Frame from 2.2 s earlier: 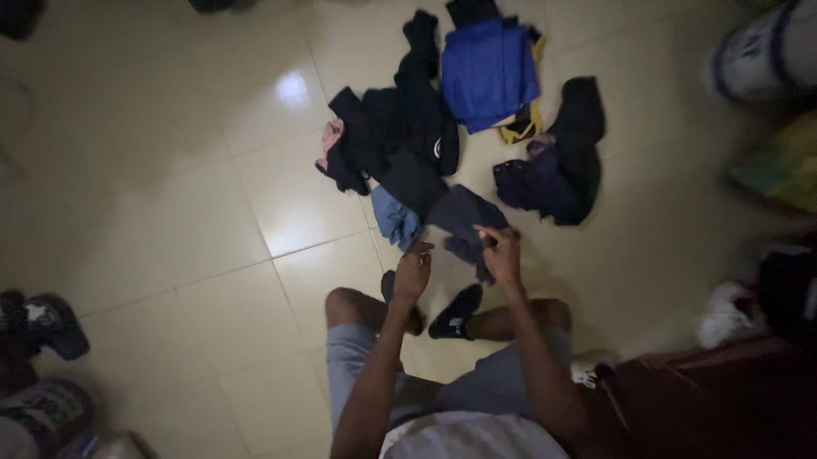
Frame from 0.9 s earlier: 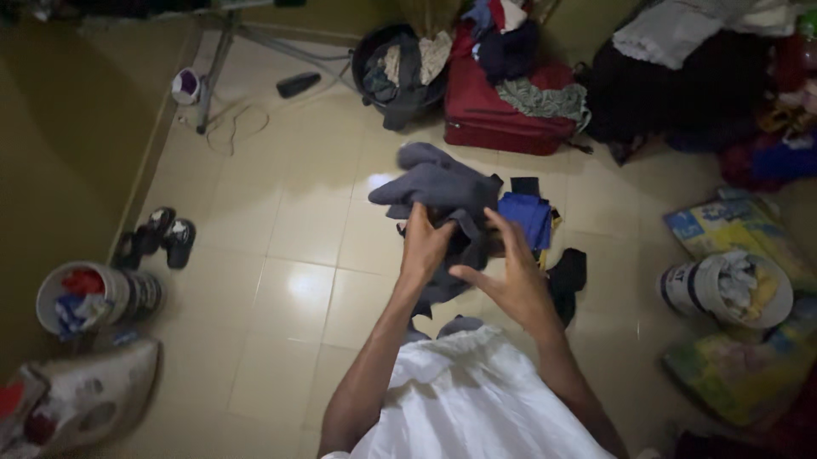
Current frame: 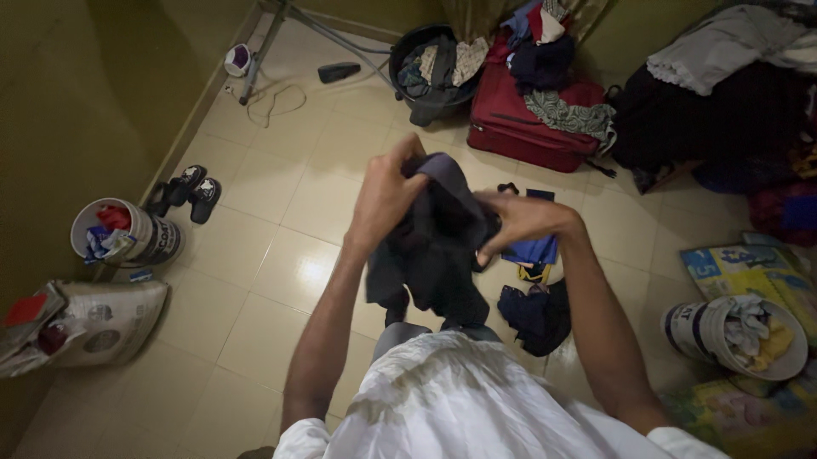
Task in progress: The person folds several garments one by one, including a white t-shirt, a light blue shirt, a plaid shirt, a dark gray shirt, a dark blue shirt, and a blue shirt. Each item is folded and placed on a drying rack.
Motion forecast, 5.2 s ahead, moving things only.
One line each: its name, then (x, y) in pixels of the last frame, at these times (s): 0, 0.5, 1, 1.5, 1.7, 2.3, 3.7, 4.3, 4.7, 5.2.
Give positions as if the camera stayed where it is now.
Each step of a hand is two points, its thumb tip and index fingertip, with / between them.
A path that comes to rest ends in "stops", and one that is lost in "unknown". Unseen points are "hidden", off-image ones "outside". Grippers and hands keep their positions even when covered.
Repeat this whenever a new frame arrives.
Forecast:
dark gray shirt: (431, 236) (452, 215) (429, 200) (372, 146) (349, 125) (337, 122) (351, 81) (386, 164) (380, 192) (380, 193)
left hand: (424, 171)/(418, 155) (393, 219)/(376, 183) (345, 165)/(352, 159) (334, 96)/(331, 92) (348, 97)/(335, 79) (318, 104)/(323, 78) (251, 58)/(261, 39) (347, 200)/(366, 178) (337, 154)/(350, 144) (246, 138)/(297, 160)
right hand: (482, 258)/(466, 200) (518, 168)/(515, 157) (507, 156)/(501, 147) (399, 66)/(397, 68) (351, 124)/(361, 66) (368, 133)/(354, 85) (345, 100)/(356, 71) (396, 82)/(413, 97) (420, 154)/(392, 145) (394, 192)/(396, 165)

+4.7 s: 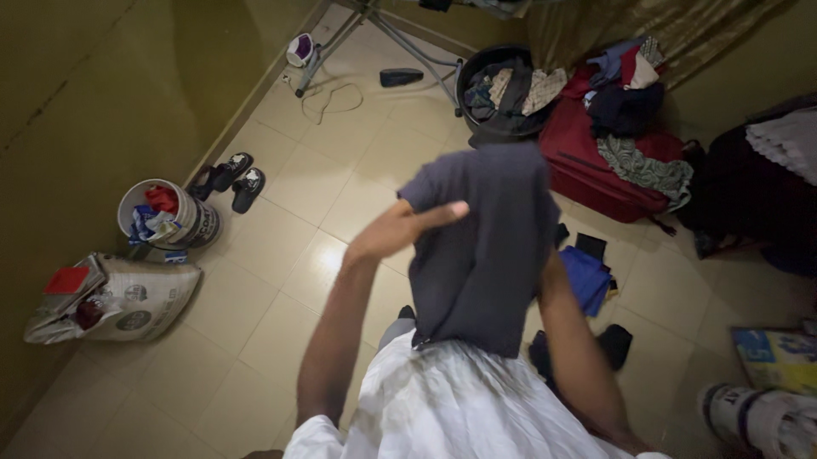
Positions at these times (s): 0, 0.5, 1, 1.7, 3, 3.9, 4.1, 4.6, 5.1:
dark gray shirt: (481, 245) (467, 236) (434, 208) (439, 229) (367, 39) outside outside outside outside
left hand: (460, 210)/(461, 195) (365, 174)/(399, 195) (383, 226)/(418, 215) (387, 226)/(403, 217) (357, 46)/(342, 46) outside outside outside outside
right hand: (526, 214)/(492, 195) (484, 240)/(486, 210) (463, 217)/(460, 198) (459, 248)/(473, 206) (384, 56)/outside outside outside outside outside

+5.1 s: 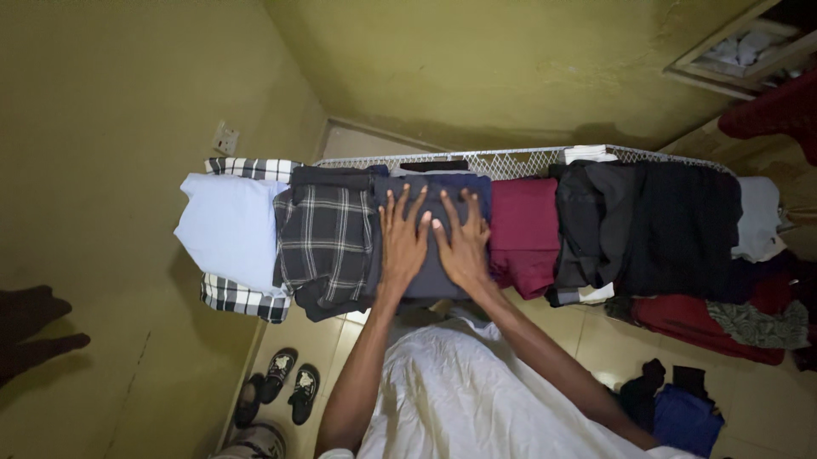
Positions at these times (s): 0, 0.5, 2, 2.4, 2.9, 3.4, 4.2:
left hand: (428, 215)/(424, 188) (427, 208)/(424, 185) outside outside outside outside outside
right hand: (437, 223)/(447, 191) (441, 217)/(449, 188) outside outside outside outside outside

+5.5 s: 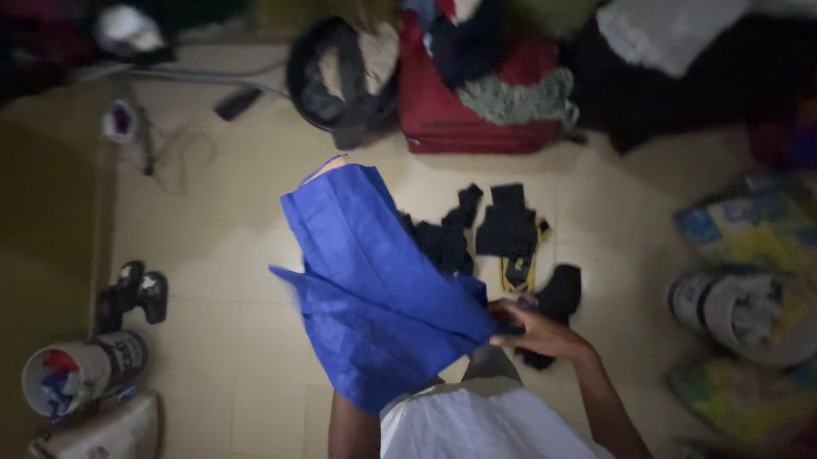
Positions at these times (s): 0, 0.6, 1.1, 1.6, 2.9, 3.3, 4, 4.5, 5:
bright blue garment with tan band: (377, 287) (338, 289) (233, 342) (188, 346) (157, 379) (109, 321) outside outside outside
left hand: (391, 266)/(403, 265) (335, 341)/(353, 329) (214, 406)/(224, 372) (129, 412)/(125, 392) outside outside outside outside outside
right hand: (490, 341)/(485, 313) (322, 381)/(344, 338) outside (268, 391)/(220, 376) (149, 296)/(160, 281) (72, 196)/(101, 197) outside outside outside

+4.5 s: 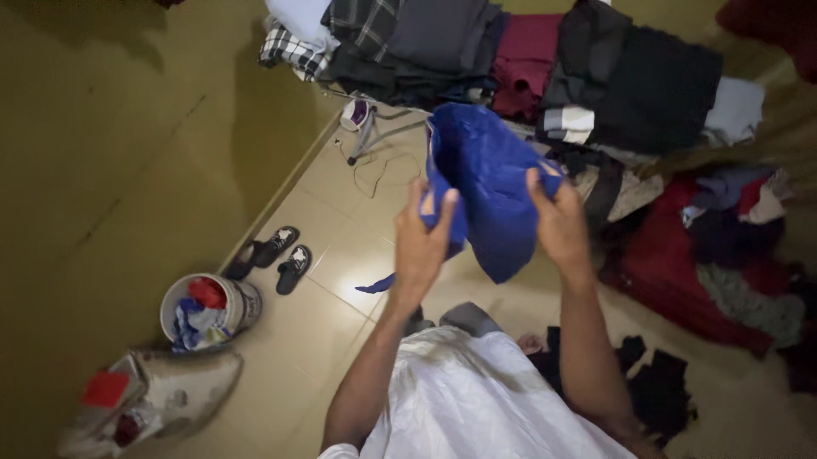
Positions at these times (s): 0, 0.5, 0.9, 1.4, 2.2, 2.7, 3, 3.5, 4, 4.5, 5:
bright blue garment with tan band: (485, 189) (424, 174) (444, 177) (477, 162) (442, 204) (470, 192) (470, 205) (505, 157) (445, 174) (452, 226) (496, 282)
left hand: (453, 193)/(437, 190) (429, 199)/(424, 175) (360, 145)/(379, 135) (431, 206)/(451, 207) (409, 174)/(424, 175) (398, 194)/(412, 185) (420, 186)/(417, 174) (457, 177)/(439, 140) (404, 112)/(355, 48) (411, 198)/(428, 200) (419, 211)/(418, 203)
right hand: (528, 175)/(515, 173) (459, 189)/(456, 170) (490, 159)/(483, 141) outside (509, 202)/(505, 191) (526, 191)/(527, 168) (540, 177)/(541, 164) (590, 151)/(618, 104) (502, 212)/(497, 182) (489, 189)/(482, 176) (524, 200)/(524, 208)

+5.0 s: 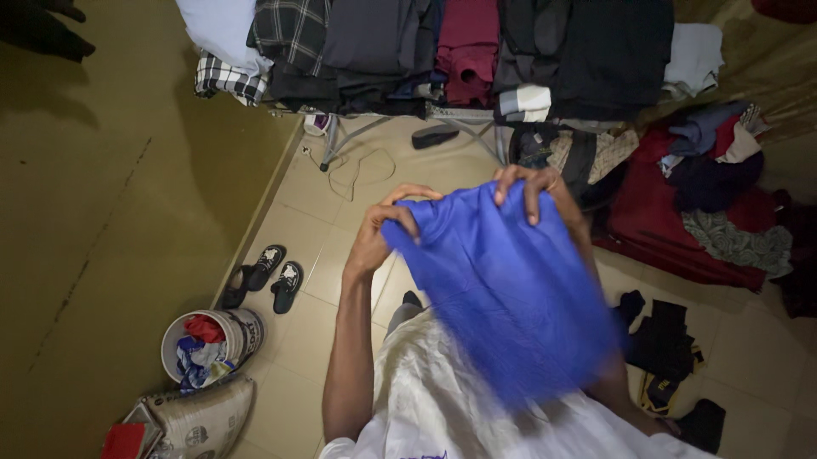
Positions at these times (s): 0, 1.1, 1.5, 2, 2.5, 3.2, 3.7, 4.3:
bright blue garment with tan band: (504, 287) (477, 245) (523, 226) (645, 149) (696, 8) outside outside outside
left hand: (415, 227)/(412, 220) (397, 211)/(425, 209) (468, 191)/(474, 202) (606, 115)/(570, 89) outside outside outside outside
right hand: (519, 199)/(520, 208) (522, 229)/(518, 207) (579, 221)/(569, 217) (703, 143)/(692, 132) (742, 12)/(741, 3) outside outside outside

